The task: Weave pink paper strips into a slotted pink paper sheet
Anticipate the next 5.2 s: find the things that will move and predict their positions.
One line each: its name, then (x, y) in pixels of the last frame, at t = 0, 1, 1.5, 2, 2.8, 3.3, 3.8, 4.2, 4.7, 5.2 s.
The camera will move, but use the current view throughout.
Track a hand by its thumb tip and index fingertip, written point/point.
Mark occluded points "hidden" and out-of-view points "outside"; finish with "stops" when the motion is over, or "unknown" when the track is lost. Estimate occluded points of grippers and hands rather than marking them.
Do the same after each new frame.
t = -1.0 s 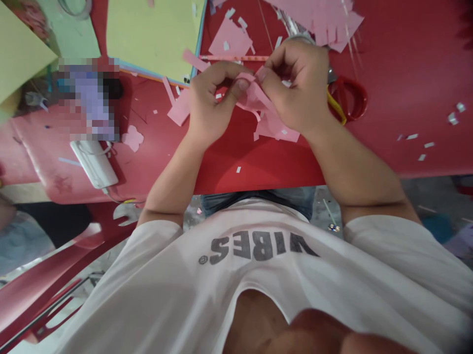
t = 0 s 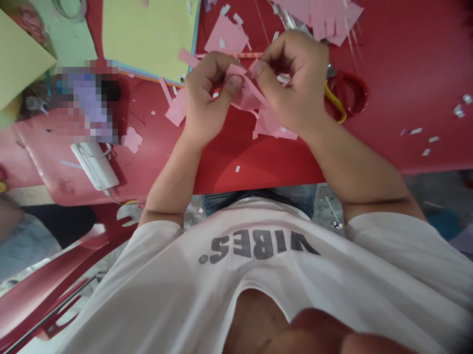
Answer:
slotted pink paper sheet: (248, 93) (245, 94) (243, 92) (239, 76) (240, 81) (244, 85) (248, 96) (249, 96) (235, 89) (234, 87)
pink paper strip: (256, 90) (254, 89) (255, 90) (249, 71) (261, 67) (256, 85) (258, 91) (258, 91) (254, 94) (249, 85)
left hand: (244, 82)/(243, 72) (250, 84)/(240, 96) (247, 76)/(234, 96) (223, 60)/(225, 71) (247, 88)/(242, 65) (241, 80)/(236, 75) (247, 88)/(244, 75) (247, 80)/(244, 88) (243, 72)/(239, 86) (237, 72)/(235, 82)
right hand: (260, 65)/(265, 79) (256, 75)/(258, 84) (261, 63)/(256, 73) (249, 96)/(257, 36) (253, 82)/(263, 39) outside/(263, 49) (251, 74)/(256, 66) (259, 80)/(254, 64) (252, 89)/(250, 86) (246, 108)/(249, 101)

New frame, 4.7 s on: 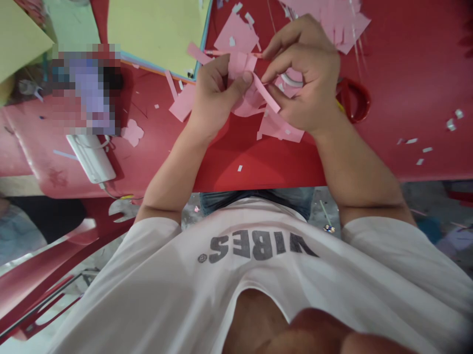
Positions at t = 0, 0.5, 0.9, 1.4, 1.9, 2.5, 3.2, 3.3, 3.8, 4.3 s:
slotted pink paper sheet: (247, 87) (244, 85) (245, 87) (250, 85) (254, 89) (251, 90) (254, 91) (254, 92) (253, 97) (250, 100)
pink paper strip: (266, 93) (260, 84) (265, 74) (275, 62) (276, 60) (265, 68) (273, 76) (274, 74) (261, 76) (271, 80)
left hand: (256, 70)/(251, 84) (249, 70)/(245, 80) (247, 65)/(241, 71) (251, 77)/(253, 61) (254, 82)/(256, 74) (245, 75)/(248, 70) (250, 80)/(252, 73) (250, 82)/(253, 72) (270, 87)/(265, 80) (249, 94)/(247, 65)
right hand: (264, 88)/(262, 85) (255, 107)/(259, 100) (261, 91)/(267, 46) (278, 60)/(264, 73) (269, 69)/(263, 74) (258, 90)/(265, 58) (262, 80)/(273, 78) (260, 78)/(274, 80) (259, 75)/(271, 84) (260, 84)/(266, 85)

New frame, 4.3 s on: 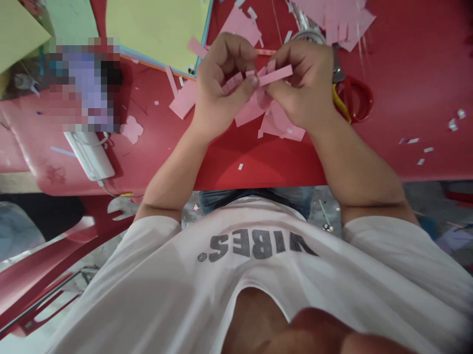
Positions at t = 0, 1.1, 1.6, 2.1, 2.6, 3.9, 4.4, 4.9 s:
slotted pink paper sheet: (253, 96) (255, 94) (255, 80) (259, 89) (267, 96) (260, 95) (258, 95) (257, 93)
pink paper strip: (275, 76) (270, 69) (267, 63) (268, 65) (279, 74) (262, 75) (260, 69) (262, 70)
left hand: (252, 90)/(251, 60) (260, 82)/(254, 63) (257, 71)/(250, 58) (260, 76)/(255, 79) (268, 87)/(269, 86) (257, 92)/(258, 52) (260, 90)/(258, 60) (256, 76)/(251, 71)
right hand: (263, 80)/(269, 81) (266, 80)/(268, 79) (272, 73)/(276, 63) (274, 77)/(290, 65) (276, 81)/(299, 60) (269, 88)/(280, 47) (262, 91)/(274, 49) (266, 88)/(274, 48)

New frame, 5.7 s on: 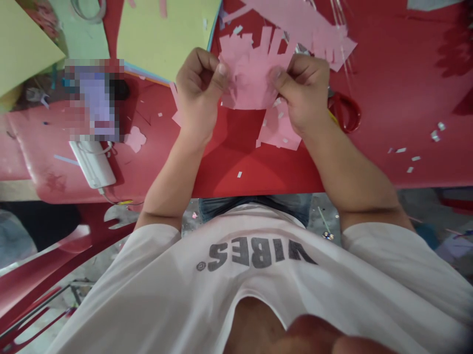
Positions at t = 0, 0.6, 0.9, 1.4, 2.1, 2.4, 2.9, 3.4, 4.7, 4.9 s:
slotted pink paper sheet: (252, 73) (257, 72) (256, 69) (256, 71) (258, 71) (259, 71) (258, 75) (256, 106) (260, 113) (260, 111)
pink paper strip: hidden hidden hidden hidden hidden hidden hidden (262, 80) (263, 90) (263, 91)
left hand: (225, 62)/(222, 78) (225, 60)/(226, 66) (232, 68)/(230, 74) (231, 68)/(229, 75) (235, 72)/(229, 86) (234, 72)/(232, 80) (237, 78)/(235, 84) (251, 95)/(242, 100) (253, 103)/(252, 101) (251, 101)/(253, 100)
right hand: (273, 71)/(279, 94) (279, 63)/(296, 91) (282, 57)/(301, 87) (283, 55)/(298, 87) (285, 53)/(302, 84) (284, 55)/(301, 85) (289, 62)/(299, 35) (264, 109)/(264, 65) (272, 84)/(274, 88) (270, 86)/(273, 89)

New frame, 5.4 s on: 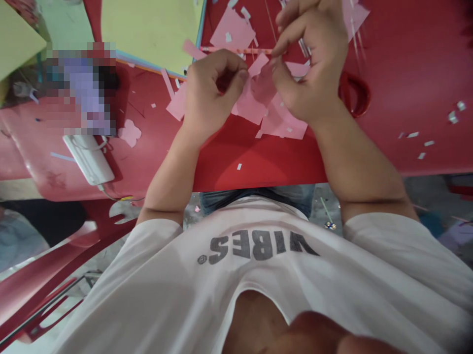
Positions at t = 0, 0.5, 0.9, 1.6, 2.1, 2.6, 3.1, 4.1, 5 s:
slotted pink paper sheet: (257, 92) (255, 96) (253, 93) (258, 92) (256, 100) (254, 102) (254, 102) (255, 104) (257, 101)
pink paper strip: (258, 66) (262, 66) (257, 73) (255, 57) (259, 61) (261, 71) (260, 77) (257, 76) (262, 68)
left hand: (251, 75)/(249, 80) (257, 84)/(249, 85) (253, 75)/(243, 79) (255, 73)/(248, 77) (252, 78)/(253, 80) (255, 85)/(254, 76) (252, 85)/(256, 74) (257, 83)/(251, 85) (251, 83)/(256, 84)
right hand: (275, 65)/(274, 56) (267, 78)/(272, 80) (264, 86)/(268, 87) (270, 68)/(266, 64) (269, 82)/(261, 50) (262, 92)/(268, 86) (259, 96)/(273, 90) (265, 85)/(273, 89) (272, 74)/(270, 85)

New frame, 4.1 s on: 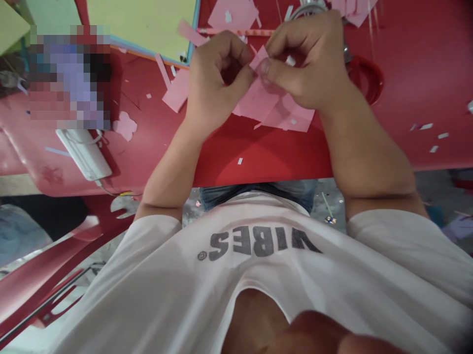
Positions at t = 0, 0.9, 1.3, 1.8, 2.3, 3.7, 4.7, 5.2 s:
slotted pink paper sheet: (256, 92) (259, 89) (257, 89) (257, 85) (257, 90) (253, 64) (244, 73) (239, 80)
pink paper strip: (259, 59) (265, 49) (264, 48) (263, 41) (268, 55) hidden hidden hidden
thin white tape roll: (308, 27) (308, 27) hidden hidden hidden (305, 34) (305, 37) (293, 20)
left hand: (260, 68)/(253, 70) (252, 68)/(258, 69) (246, 70)/(262, 61) (243, 69)/(261, 58) (245, 71)/(265, 70) (234, 68)/(234, 50) (230, 61)/(226, 19) (268, 76)/(266, 22)
right hand: (269, 70)/(277, 75) (276, 57)/(273, 70) (276, 57)/(271, 65) (277, 55)/(271, 63) (276, 62)/(270, 63) (326, 5)/outside (300, 73)/(306, 64) (269, 79)/(268, 69)

